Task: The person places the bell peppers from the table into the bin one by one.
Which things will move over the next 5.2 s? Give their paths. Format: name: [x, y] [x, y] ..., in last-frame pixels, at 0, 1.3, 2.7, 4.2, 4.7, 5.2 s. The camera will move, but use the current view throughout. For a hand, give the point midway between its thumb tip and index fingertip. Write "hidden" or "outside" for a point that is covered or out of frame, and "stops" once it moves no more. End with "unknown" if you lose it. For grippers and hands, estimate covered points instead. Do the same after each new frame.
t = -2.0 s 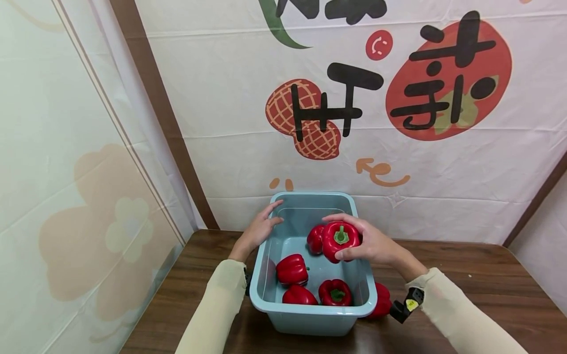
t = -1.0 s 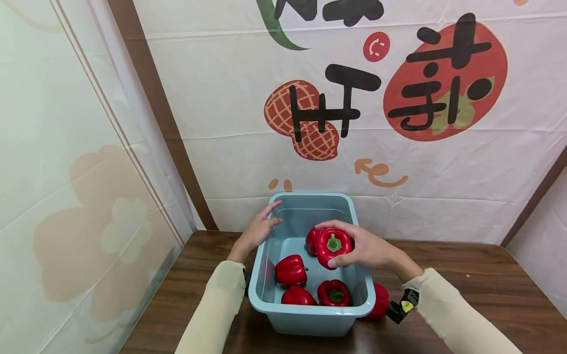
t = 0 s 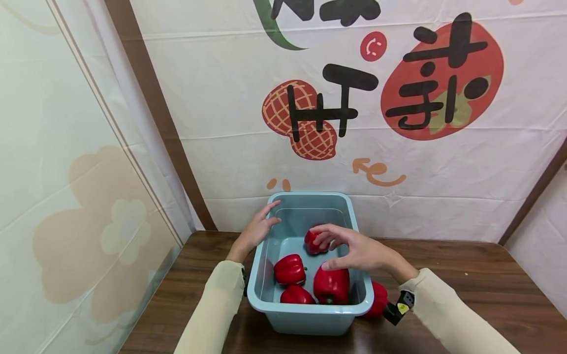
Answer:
red bell pepper: [378, 300] [378, 300] [378, 300] [380, 297] [382, 295] [384, 289]
right hand: [305, 247] [362, 231] [360, 270] [355, 286] [356, 284] [360, 279]

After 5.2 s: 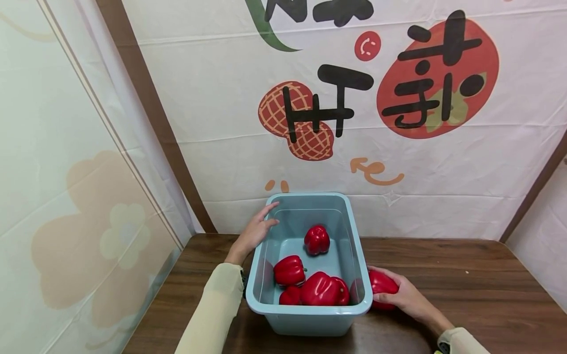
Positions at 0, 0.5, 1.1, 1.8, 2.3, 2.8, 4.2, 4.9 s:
red bell pepper: [383, 289] [384, 285] [382, 278] [383, 275] [384, 270] [384, 266] [387, 254] [387, 248]
right hand: [359, 279] [361, 275] [360, 269] [361, 265] [362, 260] [364, 256] [367, 245] [368, 239]

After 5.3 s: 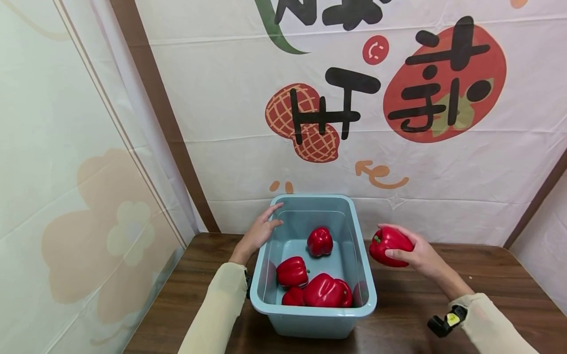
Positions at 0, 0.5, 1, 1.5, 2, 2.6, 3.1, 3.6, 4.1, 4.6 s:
red bell pepper: [392, 246] [392, 240] [389, 235] [385, 232] [378, 229] [365, 229] [354, 229] [341, 236] [335, 241] [330, 245]
right hand: [372, 238] [372, 232] [369, 228] [366, 226] [358, 224] [344, 225] [333, 226] [319, 232] [315, 237] [311, 244]

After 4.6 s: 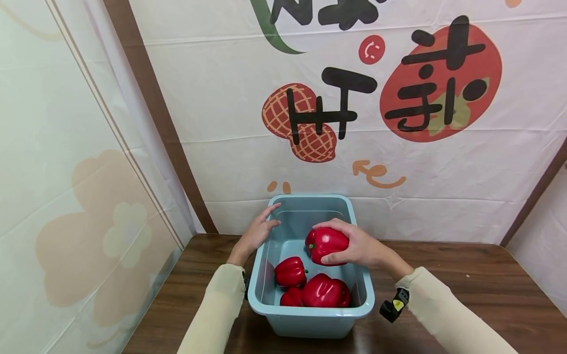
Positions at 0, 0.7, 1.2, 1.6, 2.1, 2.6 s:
red bell pepper: [328, 245] [326, 249] [325, 253] [324, 254] [323, 256] [320, 256]

